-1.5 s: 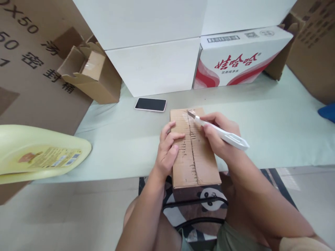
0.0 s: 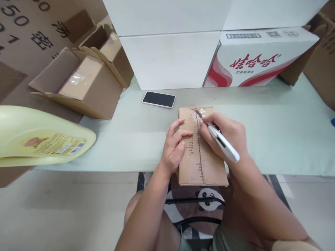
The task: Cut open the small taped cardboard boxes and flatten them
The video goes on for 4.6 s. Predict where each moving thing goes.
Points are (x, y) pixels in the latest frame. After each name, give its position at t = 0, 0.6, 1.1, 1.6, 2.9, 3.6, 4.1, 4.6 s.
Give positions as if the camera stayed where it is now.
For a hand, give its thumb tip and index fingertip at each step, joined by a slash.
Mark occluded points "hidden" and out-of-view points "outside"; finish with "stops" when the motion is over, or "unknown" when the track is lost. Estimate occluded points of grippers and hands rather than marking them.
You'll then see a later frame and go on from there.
small taped brown cardboard box: (201, 148) (201, 148) (203, 149) (200, 146) (187, 131) (190, 128) (189, 127) (187, 124)
white utility knife: (219, 138) (222, 140) (220, 139) (288, 143) hidden hidden hidden hidden
left hand: (185, 142)/(191, 136) (184, 142)/(192, 135) (188, 146)/(194, 138) (182, 140)/(188, 136) (170, 128)/(163, 120) (144, 119)/(147, 117) (160, 124)/(159, 125) (146, 120)/(158, 121)
right hand: (203, 125)/(203, 126) (206, 127)/(203, 125) (203, 127)/(200, 120) (245, 120)/(239, 113) (208, 148)/(208, 121) (242, 135)/(225, 120) (245, 131)/(232, 133) (213, 140)/(221, 132)

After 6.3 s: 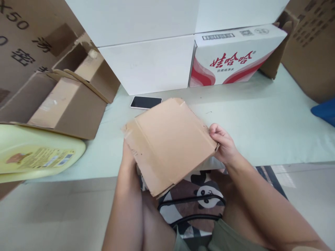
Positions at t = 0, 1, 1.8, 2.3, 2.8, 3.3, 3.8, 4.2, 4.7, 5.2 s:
small taped brown cardboard box: (170, 145) (189, 177) (174, 147) (170, 138) (168, 136) (168, 136) (167, 139) stops

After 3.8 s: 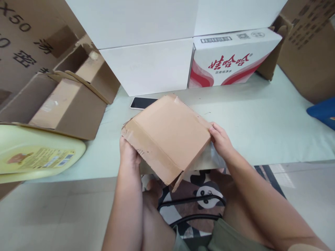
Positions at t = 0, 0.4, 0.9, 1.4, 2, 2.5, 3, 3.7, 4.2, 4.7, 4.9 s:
small taped brown cardboard box: (167, 139) (167, 140) (168, 141) (167, 140) (167, 141) (168, 141) (168, 142) (168, 142) (168, 141) (166, 135) (164, 131)
right hand: (207, 127)/(207, 133) (207, 127)/(208, 133) (206, 128)/(207, 134) (206, 128)/(206, 135) (206, 128)/(206, 134) (209, 129)/(207, 133) (208, 130)/(207, 133) (208, 129)/(206, 133) (206, 127)/(206, 135) (215, 125)/(208, 130) (213, 124)/(208, 128)

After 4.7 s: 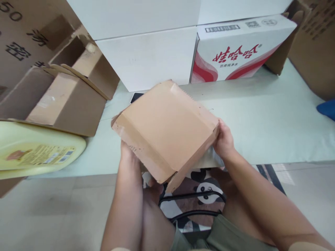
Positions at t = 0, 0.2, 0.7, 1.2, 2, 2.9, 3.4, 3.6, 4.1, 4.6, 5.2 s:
small taped brown cardboard box: (166, 132) (164, 129) (155, 114) (157, 115) (153, 113) (162, 124) (164, 127) stops
right hand: (218, 122)/(210, 128) (216, 122)/(210, 125) (197, 138)/(198, 123) (184, 144)/(194, 123) (187, 145)/(186, 125) (212, 128)/(207, 121) (210, 128)/(205, 122) (209, 128)/(204, 123) stops

